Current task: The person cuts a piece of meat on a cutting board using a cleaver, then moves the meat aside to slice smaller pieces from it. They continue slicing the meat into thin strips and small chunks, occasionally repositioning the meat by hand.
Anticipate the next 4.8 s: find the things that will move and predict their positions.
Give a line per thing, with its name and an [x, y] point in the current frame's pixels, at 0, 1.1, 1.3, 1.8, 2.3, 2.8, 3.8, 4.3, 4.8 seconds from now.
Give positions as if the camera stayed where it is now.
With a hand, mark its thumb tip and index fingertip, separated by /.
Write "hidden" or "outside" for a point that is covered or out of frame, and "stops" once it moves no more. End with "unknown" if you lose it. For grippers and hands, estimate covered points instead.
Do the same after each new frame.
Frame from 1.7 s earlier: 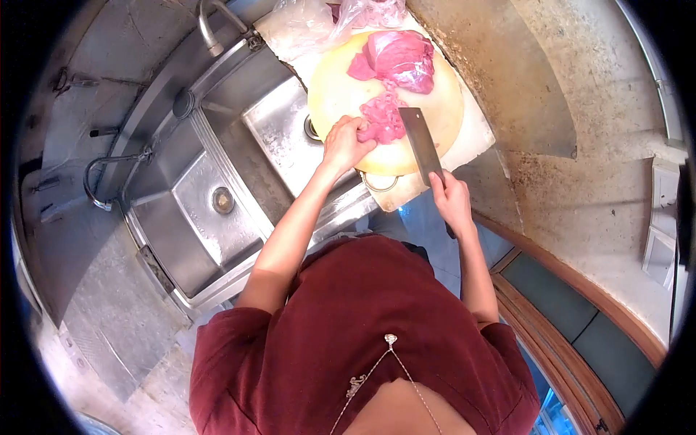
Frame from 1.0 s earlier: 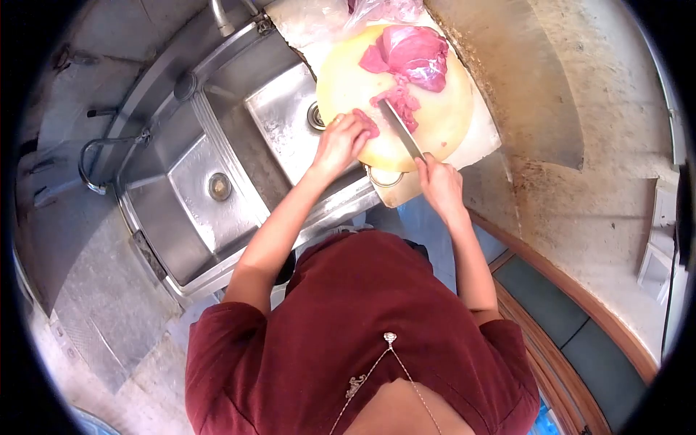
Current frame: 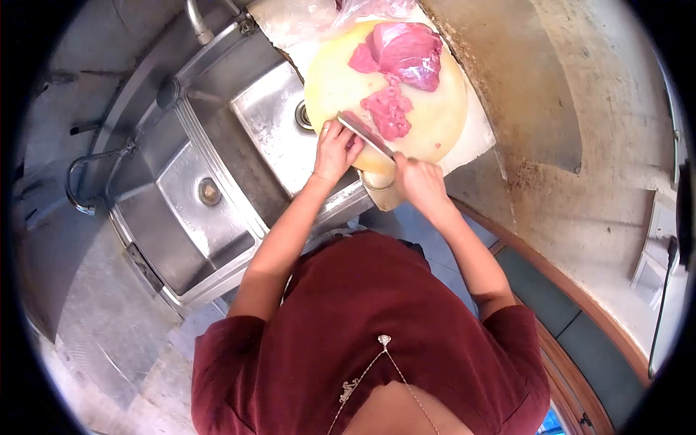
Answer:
steel cleaver: [368, 135] [373, 141] [336, 109] [336, 116] [371, 141] [371, 144] [361, 144] [350, 140] [348, 135]
small strip of raw meat: [351, 126] [351, 128] [351, 128] [350, 131] [350, 135] [349, 137] [343, 140] stops
left hand: [357, 139]/[357, 129] [356, 139]/[357, 133] [358, 140]/[359, 133] [359, 141]/[359, 134] [358, 142]/[356, 137] [355, 143]/[354, 139] [347, 146]/[348, 139] stops
right hand: [401, 167]/[401, 160] [410, 172]/[408, 165] [370, 133]/[369, 129] [370, 141]/[370, 131] [403, 170]/[405, 163] [402, 165]/[403, 165] [395, 164]/[399, 160] [387, 161]/[389, 156] [378, 153]/[383, 152]

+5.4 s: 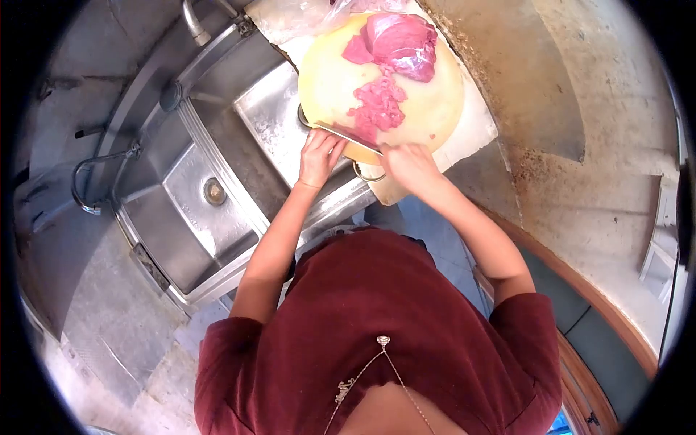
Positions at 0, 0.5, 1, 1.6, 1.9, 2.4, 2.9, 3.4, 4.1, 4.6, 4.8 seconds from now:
steel cleaver: [349, 137] [348, 129] [325, 113] [338, 131] [315, 126] [328, 122] [429, 112] [392, 106] [402, 98] [385, 121] [384, 131]
small flat piece of raw meat: [356, 49] [356, 49] [356, 49] [356, 49] [356, 49] [356, 49] [360, 43] [381, 41] [353, 114] [370, 120] [370, 117]
pile of sliced meat: [378, 105] [378, 105] [378, 105] [378, 105] [378, 105] [378, 105] [378, 105] [394, 91] [410, 91] [400, 92] [400, 92]
left hand: [342, 142]/[341, 137] [340, 143]/[340, 135] [341, 143]/[339, 138] [338, 149]/[341, 143] [336, 148]/[338, 143] [338, 144]/[342, 140] [356, 51]/[346, 41] [379, 51]/[375, 33] [356, 112]/[358, 104] [370, 127]/[373, 116] [373, 127]/[374, 117]
right hand: [383, 156]/[387, 151] [374, 147]/[384, 147] [353, 135]/[362, 137] [367, 148]/[371, 145] [352, 142]/[353, 142] [355, 145]/[362, 146] [439, 143]/[440, 148] [415, 131]/[419, 131] [417, 128]/[421, 131] [417, 151]/[416, 148] [416, 167]/[417, 162]

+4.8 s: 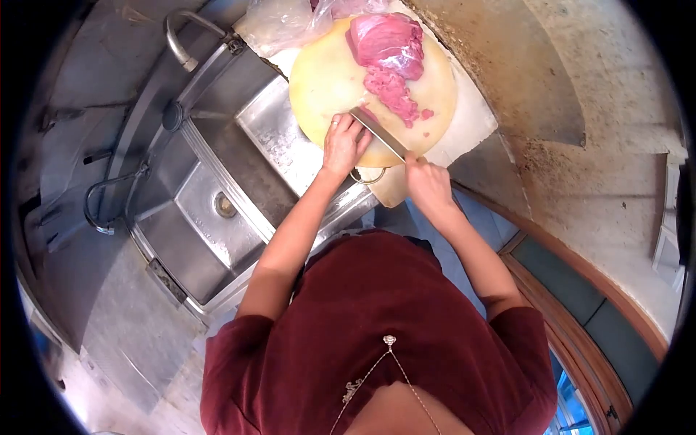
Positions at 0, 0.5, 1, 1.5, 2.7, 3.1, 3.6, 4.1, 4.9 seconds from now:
steel cleaver: [378, 134] [368, 117] [368, 118] [368, 123] [350, 113] [375, 131] [377, 135] [375, 136] [330, 104]
left hand: [367, 131]/[367, 122] [364, 131]/[363, 121] [367, 132]/[364, 123] [364, 132]/[362, 125] [361, 130]/[361, 125] [360, 132]/[360, 125] [357, 132]/[357, 127] stops
right hand: [414, 167]/[414, 163] [404, 144]/[405, 139] [400, 142]/[403, 143] [400, 146]/[403, 146] [382, 137]/[382, 133] [410, 154]/[407, 151] [416, 164]/[413, 153] [409, 158]/[401, 145] [365, 126]/[367, 127]

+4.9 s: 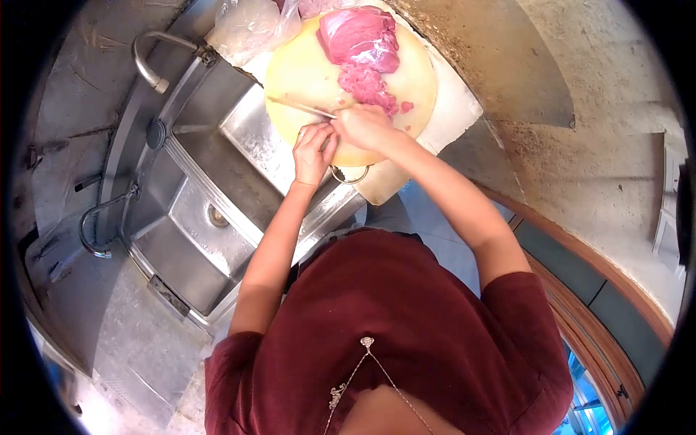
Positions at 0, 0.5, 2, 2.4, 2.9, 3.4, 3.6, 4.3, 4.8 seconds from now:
steel cleaver: [304, 108] [297, 111] [344, 139] [341, 103] [350, 144] [364, 106] [412, 86] [381, 125] [376, 126]
pile of sliced meat: [368, 87] [368, 87] [368, 87] [366, 85] [367, 97] [375, 88] [372, 94] [381, 93] [381, 93]
left hand: [334, 135]/[333, 129] [331, 139]/[330, 133] [328, 142]/[327, 138] [328, 139]/[330, 132] [327, 143]/[328, 140] [337, 134]/[337, 129] [366, 109]/[367, 102] [364, 39]/[342, 12] [365, 37]/[348, 13]
right hand: [343, 126]/[345, 126] [339, 127]/[333, 121] [371, 156]/[377, 155] [368, 119]/[376, 116] [384, 166]/[390, 165] [385, 125]/[390, 132] [420, 112]/[418, 122] [405, 154]/[409, 162] [402, 154]/[409, 159]

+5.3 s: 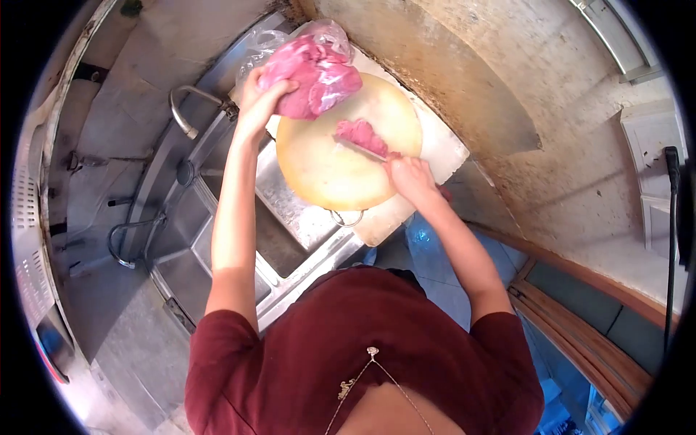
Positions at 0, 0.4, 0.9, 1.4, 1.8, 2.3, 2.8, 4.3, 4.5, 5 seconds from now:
steel cleaver: [361, 150] [348, 150] [362, 139] [367, 138] [367, 137] [377, 138] [376, 138] [392, 164] [397, 162] [393, 145]
large chunk of raw meat: [311, 77] [285, 157] [319, 140] [325, 144] [331, 139] [319, 128] [325, 156] [334, 177] [332, 175] [341, 150]
pile of sliced meat: [362, 136] [378, 112] stops
left hand: [294, 82]/[279, 68] [269, 160]/[264, 151] [292, 149]/[298, 152] [317, 170]/[294, 138] [331, 159]/[330, 132] [306, 114]/[311, 110] [324, 186]/[329, 165] [325, 179]/[339, 149] [330, 173]/[339, 153] [298, 135]/[302, 134]
right hand: [388, 164]/[393, 167] [371, 162]/[378, 168] [379, 163]/[386, 166] [382, 161]/[390, 164] [383, 161]/[391, 166] [390, 160]/[402, 151] [389, 160]/[399, 152] [406, 191]/[409, 196] [408, 188]/[411, 194] [404, 176]/[404, 182]

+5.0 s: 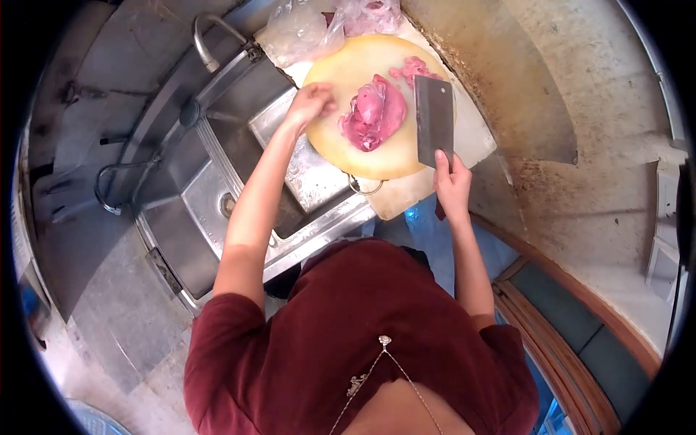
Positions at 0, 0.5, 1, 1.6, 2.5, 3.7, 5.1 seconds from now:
steel cleaver: [434, 121] [451, 140] [452, 145] [377, 125] [360, 123] [339, 97] [357, 139]
large chunk of raw meat: [373, 113] [376, 116] [359, 100] [375, 106] [371, 108] [374, 100] [374, 100]
left hand: [330, 88]/[333, 89] [362, 119]/[359, 97] [351, 91]/[355, 88] [347, 126]/[340, 106] [349, 134]/[346, 121] [341, 138]/[335, 127] [330, 145]/[328, 132]
right hand: [440, 154]/[436, 161] [451, 170]/[445, 179] [452, 173]/[445, 184] [393, 153]/[399, 157] [373, 149]/[382, 154] [355, 129]/[359, 129] [374, 170]/[381, 171]

